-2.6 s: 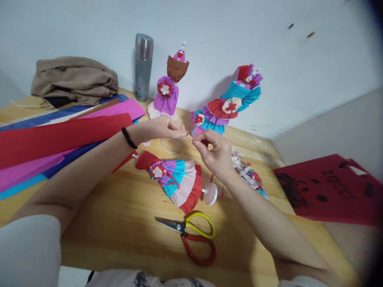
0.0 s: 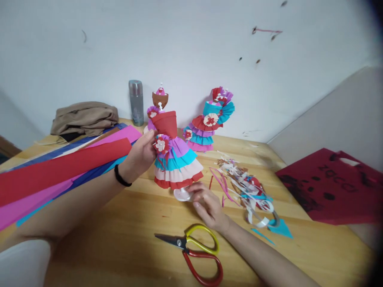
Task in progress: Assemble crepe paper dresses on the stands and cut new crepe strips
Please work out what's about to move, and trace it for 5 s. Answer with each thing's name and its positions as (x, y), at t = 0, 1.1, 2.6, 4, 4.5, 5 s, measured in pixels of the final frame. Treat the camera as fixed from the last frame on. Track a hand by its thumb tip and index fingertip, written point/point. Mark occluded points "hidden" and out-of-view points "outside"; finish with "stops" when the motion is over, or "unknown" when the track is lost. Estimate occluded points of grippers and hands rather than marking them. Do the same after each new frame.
red-bodice tiered crepe dress on a stand: (172, 153) (184, 170) (187, 172) (188, 173) (188, 171) (190, 175)
left hand: (155, 126)/(163, 134) (189, 142)/(183, 149) (197, 147)/(183, 157) (201, 155)/(185, 160) (199, 151)/(188, 155) (204, 157)/(196, 160)
right hand: (195, 202)/(193, 206) (209, 183)/(214, 192) (202, 172)/(202, 177) (200, 166)/(199, 168) (201, 166)/(202, 169) (203, 167)/(207, 174)

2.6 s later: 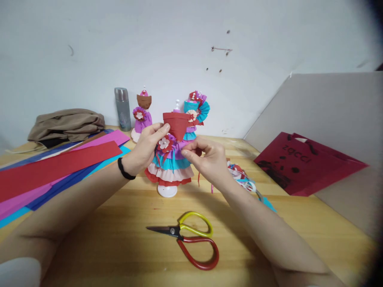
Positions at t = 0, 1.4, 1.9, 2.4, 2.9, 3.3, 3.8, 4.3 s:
left hand: (175, 123)/(166, 137) (178, 126)/(168, 138) (178, 126)/(170, 136) (181, 128)/(176, 137) (179, 129)/(177, 140) (188, 145)/(185, 136) (184, 147)/(184, 137) (182, 148)/(185, 137)

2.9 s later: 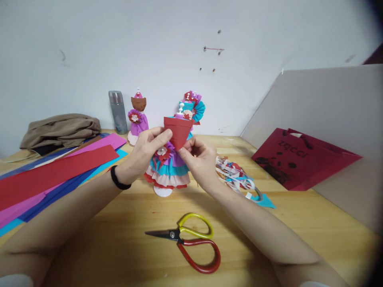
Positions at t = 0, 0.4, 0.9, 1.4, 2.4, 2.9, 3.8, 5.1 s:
left hand: (173, 131)/(172, 141) (183, 146)/(180, 137) (179, 148)/(179, 138) stops
right hand: (179, 148)/(185, 153) (179, 147)/(184, 154) (177, 147)/(185, 153) (178, 150)/(186, 152) (183, 151)/(186, 153) (181, 153)/(178, 154) (176, 154)/(176, 157) (180, 147)/(184, 149)

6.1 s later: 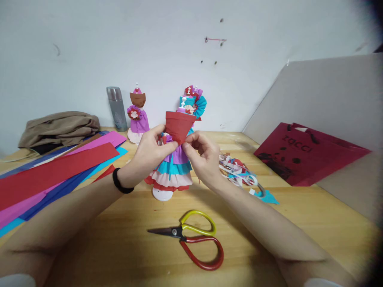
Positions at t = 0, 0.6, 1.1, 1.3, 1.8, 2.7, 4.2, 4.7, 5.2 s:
left hand: (179, 143)/(181, 132) (178, 143)/(179, 133) (179, 143)/(181, 133) (179, 143)/(180, 133) (180, 143)/(181, 133) (179, 143)/(180, 136) (180, 143)/(180, 135) (179, 145)/(178, 140) (178, 146)/(180, 141)
right hand: (185, 144)/(184, 147) (185, 145)/(185, 145) (181, 143)/(184, 146) (189, 140)/(188, 147) (181, 143)/(187, 150) (177, 145)/(189, 149) (182, 145)/(186, 142) (181, 145)/(192, 147) (185, 146)/(191, 150)

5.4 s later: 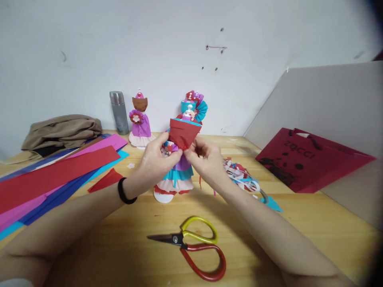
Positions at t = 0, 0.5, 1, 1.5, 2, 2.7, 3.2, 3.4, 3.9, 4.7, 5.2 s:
left hand: (178, 151)/(180, 147) (180, 150)/(183, 145) (180, 150)/(182, 144) (179, 153)/(182, 146) (178, 153)/(179, 148) (178, 151)/(180, 147) (180, 150)/(181, 140) (183, 151)/(182, 141) (184, 155)/(184, 141) stops
right hand: (185, 151)/(193, 156) (183, 150)/(192, 156) (183, 151)/(192, 155) (186, 150)/(192, 158) (183, 152)/(191, 158) (184, 152)/(190, 159) (187, 145)/(197, 156) (185, 145)/(193, 154) (190, 143)/(195, 155) (187, 148)/(187, 153) (187, 149)/(187, 149)

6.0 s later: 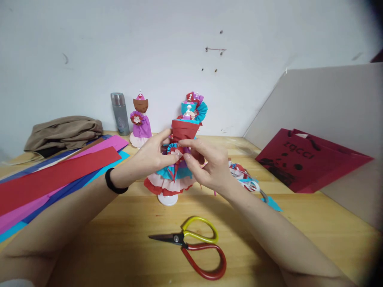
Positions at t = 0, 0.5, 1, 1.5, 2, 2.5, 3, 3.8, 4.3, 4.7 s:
left hand: (183, 155)/(189, 140) (184, 157)/(187, 142) (183, 157)/(185, 141) (184, 157)/(187, 139) (184, 156)/(187, 139) (183, 155)/(188, 137) (183, 161)/(191, 138) (182, 153)/(181, 147) (181, 157)/(183, 149) (179, 162)/(185, 153)
right hand: (187, 155)/(177, 148) (189, 150)/(184, 152) (190, 152)/(188, 159) (194, 152)/(188, 154) (198, 141)/(199, 149) (186, 146)/(187, 148) (178, 149)/(186, 151) (184, 143)/(184, 152) (182, 149)/(187, 158) (212, 137)/(210, 146)

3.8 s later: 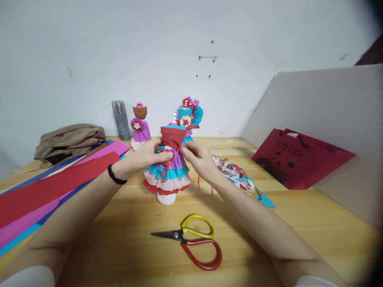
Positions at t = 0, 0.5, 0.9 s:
red-bodice tiered crepe dress on a stand: (169, 163) (172, 166) (174, 169)
left hand: (178, 157)/(177, 151) (177, 161)/(180, 153) (175, 166)/(182, 157)
right hand: (181, 148)/(181, 156) (178, 153)/(183, 161) (203, 142)/(202, 150)

